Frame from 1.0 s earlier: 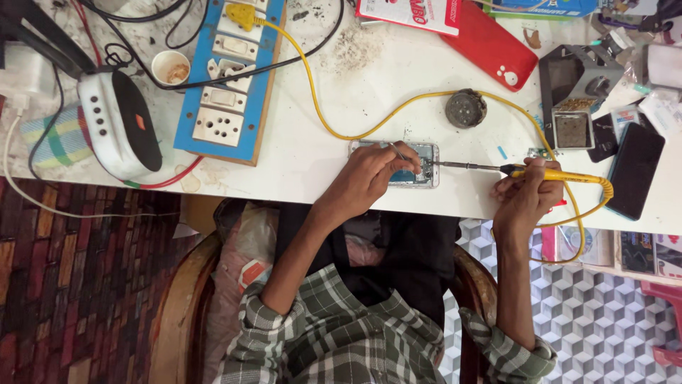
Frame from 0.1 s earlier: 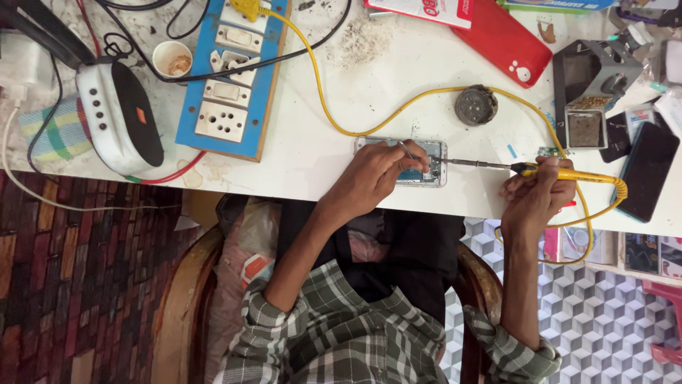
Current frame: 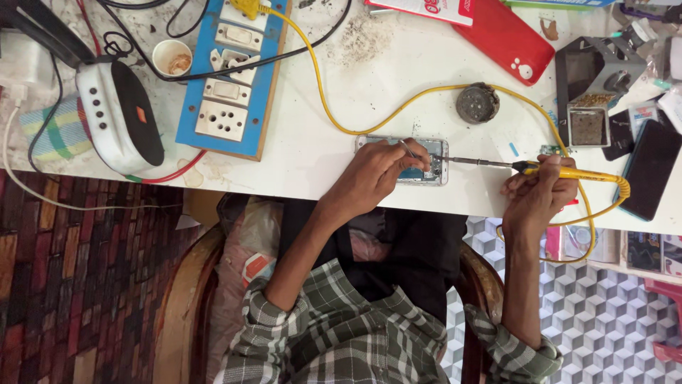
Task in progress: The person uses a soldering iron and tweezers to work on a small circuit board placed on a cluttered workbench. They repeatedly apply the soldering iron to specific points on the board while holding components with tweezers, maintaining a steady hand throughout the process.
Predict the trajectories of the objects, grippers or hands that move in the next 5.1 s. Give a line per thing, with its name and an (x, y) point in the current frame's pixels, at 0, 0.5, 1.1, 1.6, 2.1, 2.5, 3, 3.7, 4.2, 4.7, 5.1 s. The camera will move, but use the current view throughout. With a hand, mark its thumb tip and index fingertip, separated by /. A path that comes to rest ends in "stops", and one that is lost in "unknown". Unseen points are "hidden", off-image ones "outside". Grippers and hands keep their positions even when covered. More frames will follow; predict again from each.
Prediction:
yellow soldering iron: (530, 167) (529, 168) (527, 169) (530, 175) (529, 172) (532, 175) (525, 181) (529, 186) (525, 182) (528, 182) (517, 184)
right hand: (558, 157)/(541, 162) (558, 157)/(542, 162) (557, 157)/(542, 163) (560, 165)/(543, 169) (557, 161)/(539, 168) (562, 165)/(545, 170) (551, 167)/(540, 176) (556, 173)/(543, 182) (550, 171)/(541, 179) (556, 171)/(544, 178) (543, 174)/(534, 180)

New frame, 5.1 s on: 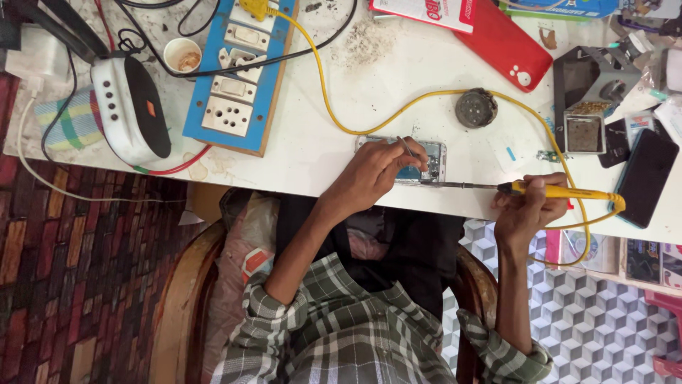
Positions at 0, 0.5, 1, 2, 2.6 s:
yellow soldering iron: (517, 188) (513, 188) (522, 193) (542, 176) (529, 176)
left hand: (403, 159)/(406, 163) (407, 161)/(403, 164) (408, 156)/(416, 162) (413, 164)/(425, 172) (413, 152)/(422, 156)
right hand: (543, 178)/(533, 184) (536, 180)/(530, 185) (548, 186)/(539, 192) (559, 179)/(559, 172) (561, 172)/(544, 176)

